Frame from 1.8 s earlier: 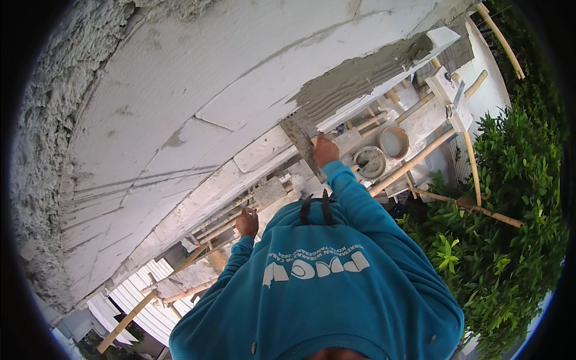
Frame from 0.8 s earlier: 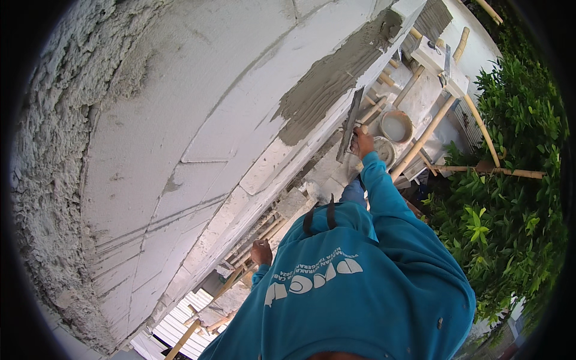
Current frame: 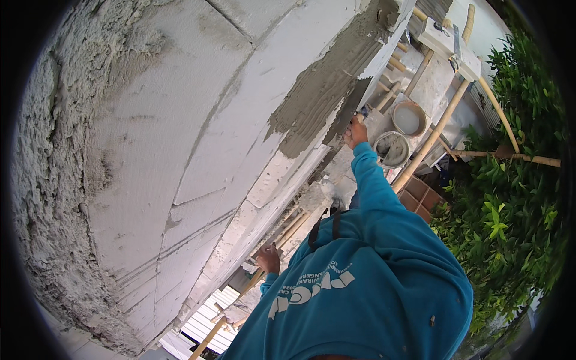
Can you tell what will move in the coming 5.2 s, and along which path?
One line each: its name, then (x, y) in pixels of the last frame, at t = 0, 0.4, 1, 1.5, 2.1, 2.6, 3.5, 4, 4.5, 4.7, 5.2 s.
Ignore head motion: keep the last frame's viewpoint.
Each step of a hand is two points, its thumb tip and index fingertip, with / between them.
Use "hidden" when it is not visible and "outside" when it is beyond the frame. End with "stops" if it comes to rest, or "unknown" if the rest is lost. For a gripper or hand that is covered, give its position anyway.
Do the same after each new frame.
notched steel trowel: (347, 113) (361, 107) (348, 116) (356, 110) (320, 157) (308, 179) (288, 175) (286, 188) (323, 137) (336, 114) (362, 80)
left hand: (274, 246)/(272, 248) (279, 250)/(276, 252) (289, 240)/(287, 243) (289, 243)/(287, 246) (285, 241)/(283, 243) (282, 240)/(279, 242) (255, 252)/(252, 254) (256, 243)/(254, 245) (264, 240)/(262, 241) (266, 237)/(263, 238) (277, 229)/(273, 232)
right hand: (350, 114)/(348, 119) (371, 106)/(374, 101) (364, 114)/(366, 103) (365, 106)/(369, 97) (328, 150)/(332, 141) (321, 174)/(323, 168) (297, 171)/(298, 170) (294, 182)/(295, 182) (332, 131)/(332, 132) (340, 117)/(340, 118) (367, 83)/(366, 86)

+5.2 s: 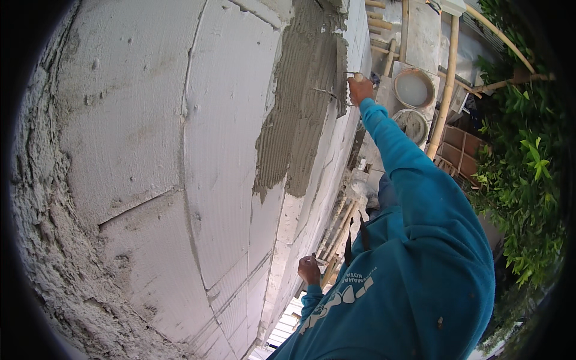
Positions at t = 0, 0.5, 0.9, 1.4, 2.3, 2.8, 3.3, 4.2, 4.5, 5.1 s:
notched steel trowel: (342, 77) (354, 68) (410, 129) (413, 139) (414, 97) stops
small black tape measure: outside outside outside outside outside outside outside outside outside (407, 1)
left hand: (313, 256)/(310, 258) (319, 246)/(316, 248) (327, 252)/(323, 254) (327, 246)/(318, 237) (347, 207)/(343, 203) (342, 202)/(339, 206) (338, 188)/(336, 190) (393, 33)/(390, 33) (397, 83)/(393, 86) (398, 52)/(393, 52)
right hand: (348, 80)/(349, 82) (362, 72)/(365, 74) (410, 133)/(412, 136) (419, 139)/(421, 142) (420, 132)/(428, 124) (449, 177)/(458, 171) (469, 179)/(474, 176) (427, 8)/(432, 1) outside (406, 7)/outside

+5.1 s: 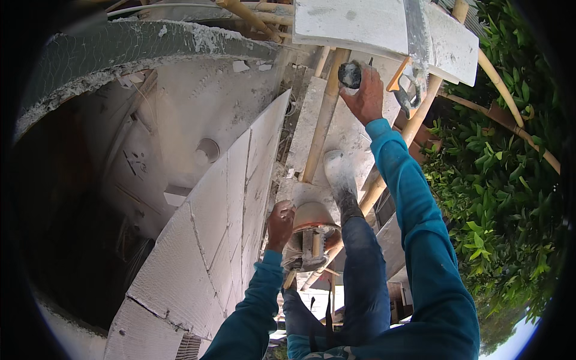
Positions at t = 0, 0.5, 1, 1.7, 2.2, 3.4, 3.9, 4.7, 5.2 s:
white aerated concrete block: (389, 27) (389, 27) (399, 35) (395, 46) (394, 57) (408, 91) (400, 102) (300, 257) (260, 291)
hand saw with orange and black handle: (417, 49) (417, 49) (417, 53) (447, 115) (421, 88) (468, 140) (474, 102) (347, 239) (298, 276)
small black tape measure: (350, 76) (362, 99) stops
left hand: (293, 209)/(289, 201) (305, 45)/(279, 37) (317, 16)/(300, 16) (326, 51)/(293, 49) (323, 25)/(302, 24) (351, 145)/(358, 140) (332, 162)/(347, 156) (264, 310)/(277, 291) (248, 330)/(261, 315)
right hand: (344, 86)/(358, 61) (373, 101)/(388, 85) (393, 93)/(404, 90) (424, 109)/(421, 110) (392, 73)/(400, 84) (411, 120)/(426, 131) (408, 79)/(439, 97) (314, 230)/(336, 210) (263, 268)/(292, 248)

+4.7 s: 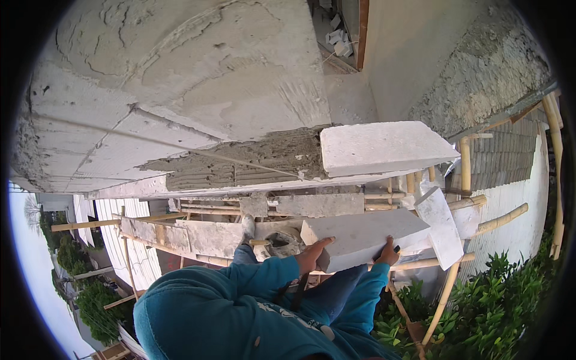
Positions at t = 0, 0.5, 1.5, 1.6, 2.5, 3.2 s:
white aerated concrete block: (364, 237) (318, 225) (314, 217) (307, 223) (244, 230) (209, 275)
hand saw with orange and black handle: (396, 249) (368, 240) (340, 231) (332, 235) (271, 266) (206, 313)
left hand: (331, 235)/(330, 236) (271, 231)/(278, 235) unknown
right hand: (389, 234)/(390, 240) (339, 219)/(352, 231) (332, 207)/(345, 219) (323, 212)/(334, 223) (252, 239)/(267, 254) (214, 296)/(216, 300)

